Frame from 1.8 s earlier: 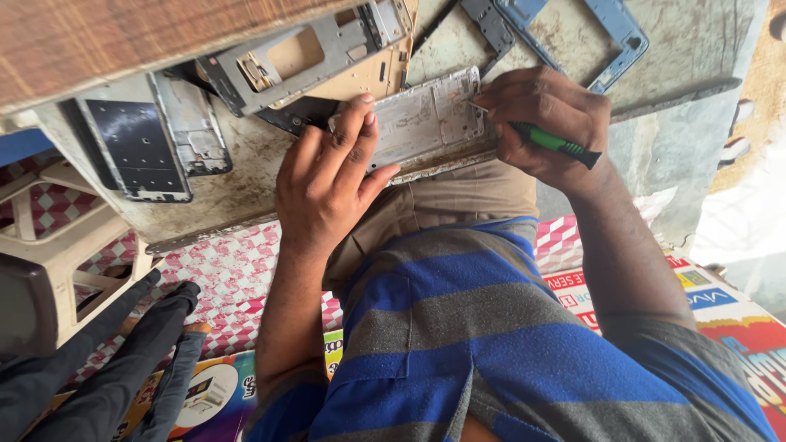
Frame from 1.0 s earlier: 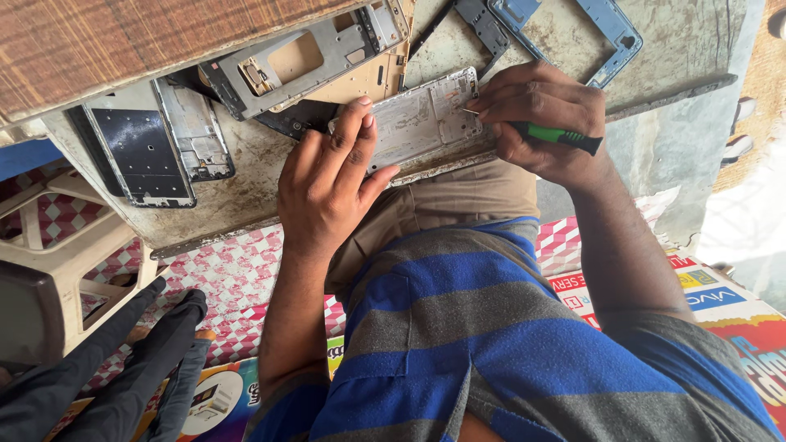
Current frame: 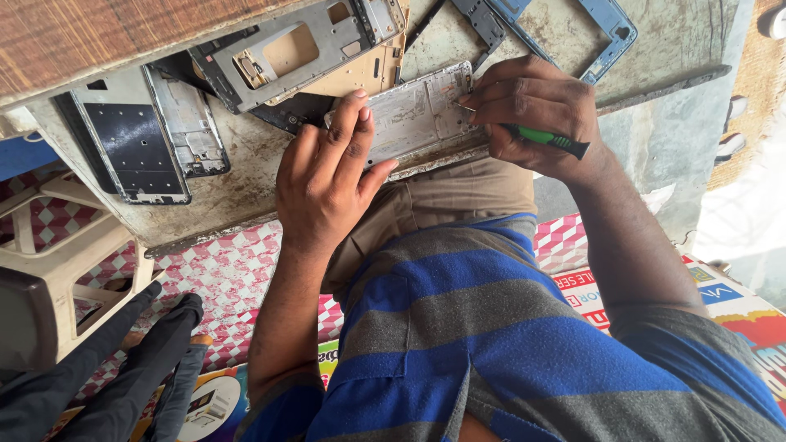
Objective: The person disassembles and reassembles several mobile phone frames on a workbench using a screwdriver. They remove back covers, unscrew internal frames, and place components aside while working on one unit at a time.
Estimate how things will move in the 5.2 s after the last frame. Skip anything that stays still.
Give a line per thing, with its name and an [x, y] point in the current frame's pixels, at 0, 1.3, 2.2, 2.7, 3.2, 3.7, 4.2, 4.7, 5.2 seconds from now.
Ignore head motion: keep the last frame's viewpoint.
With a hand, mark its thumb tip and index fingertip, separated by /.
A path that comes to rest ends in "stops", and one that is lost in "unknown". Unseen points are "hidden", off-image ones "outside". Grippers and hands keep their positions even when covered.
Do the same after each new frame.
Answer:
green and black screwdriver: [528, 133] [516, 156] [507, 160] [511, 152] [511, 152] [516, 149] [515, 150] [515, 147] [522, 146]
right hand: [482, 109]/[476, 116] [484, 127]/[473, 123] [479, 122]/[469, 116] [477, 128]/[471, 119] [484, 118]/[473, 106] stops

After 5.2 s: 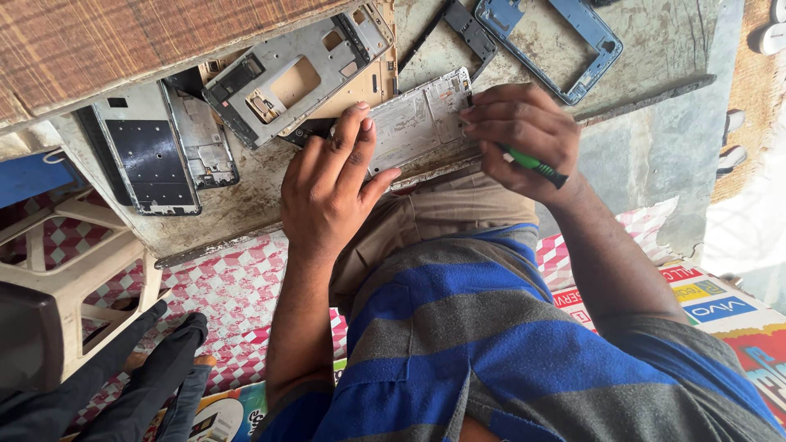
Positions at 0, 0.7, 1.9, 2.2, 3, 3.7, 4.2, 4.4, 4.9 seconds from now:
green and black screwdriver: [518, 155] [512, 156] [505, 162] [508, 157] [508, 162] [505, 155] [506, 149] [500, 159] [502, 159]
right hand: [480, 134]/[472, 127] [476, 137]/[469, 129] [471, 136]/[463, 124] [478, 130]/[468, 118] [474, 140]/[462, 132] [475, 130]/[464, 119] [480, 121]/[470, 106] [476, 133]/[464, 118] [475, 133]/[461, 116]

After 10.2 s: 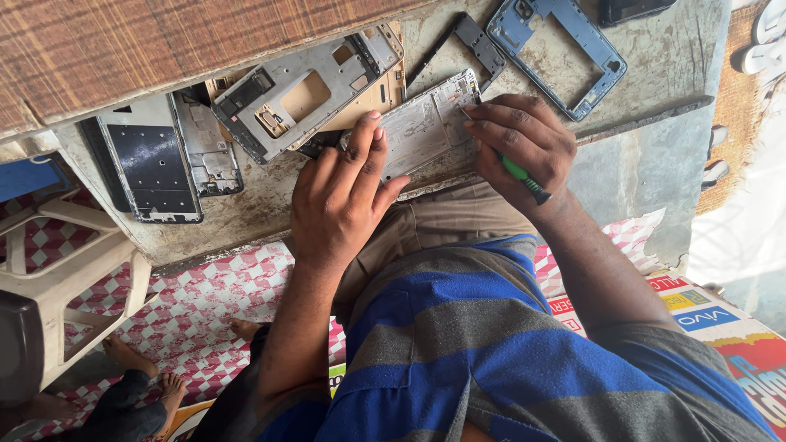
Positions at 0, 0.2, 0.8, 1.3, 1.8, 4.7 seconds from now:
silver-white phone frame: [415, 129] [416, 129] [414, 129] [413, 129] [414, 129] [435, 86]
left hand: [403, 179]/[380, 129] [404, 178]/[379, 130] [401, 178]/[378, 128] [402, 178]/[376, 128] [403, 177]/[378, 127] [424, 113]/[391, 62]

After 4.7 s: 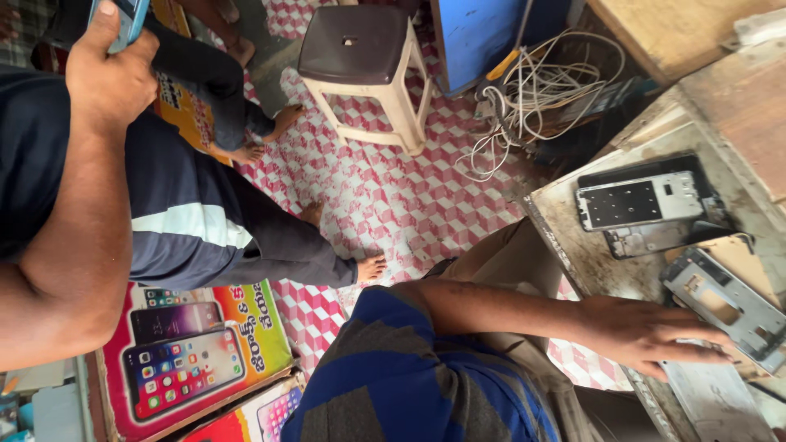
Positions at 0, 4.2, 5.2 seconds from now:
silver-white phone frame: [715, 399] [720, 426] [694, 403]
left hand: [665, 387]/[735, 362] [719, 418]/[758, 400] [676, 387]/[710, 379]

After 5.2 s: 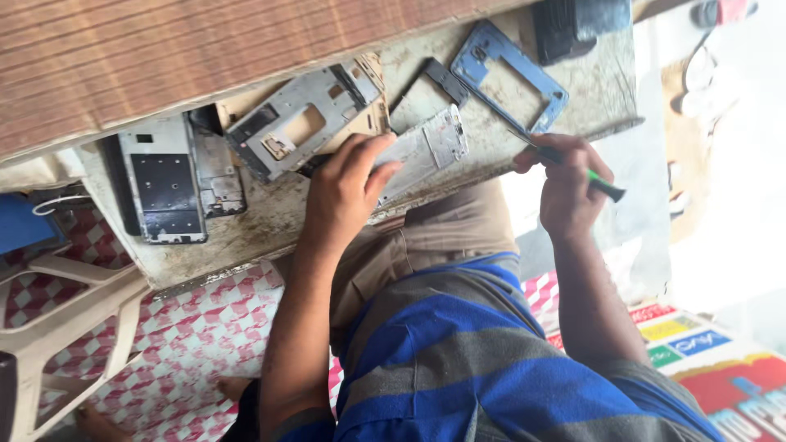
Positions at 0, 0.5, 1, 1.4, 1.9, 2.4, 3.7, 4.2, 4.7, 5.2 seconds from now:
green and black screwdriver: [574, 168] [481, 176] [463, 159] [461, 152] [459, 150] [462, 157] [495, 162] stops
silver-white phone frame: [411, 157] [394, 160] [382, 160] [375, 156] [378, 157] [389, 157] [410, 155] stops
left hand: [397, 165]/[388, 137] [383, 163]/[372, 141] [371, 164]/[356, 139] [365, 161]/[350, 137] [370, 158]/[354, 138] [383, 159]/[373, 135] [410, 164]/[399, 129] stops
right hand: [577, 155]/[546, 139] [461, 172]/[459, 157] [442, 164]/[440, 146] [440, 163]/[436, 145] [437, 163]/[435, 145] [441, 166]/[439, 150] [465, 149]/[471, 144] stops

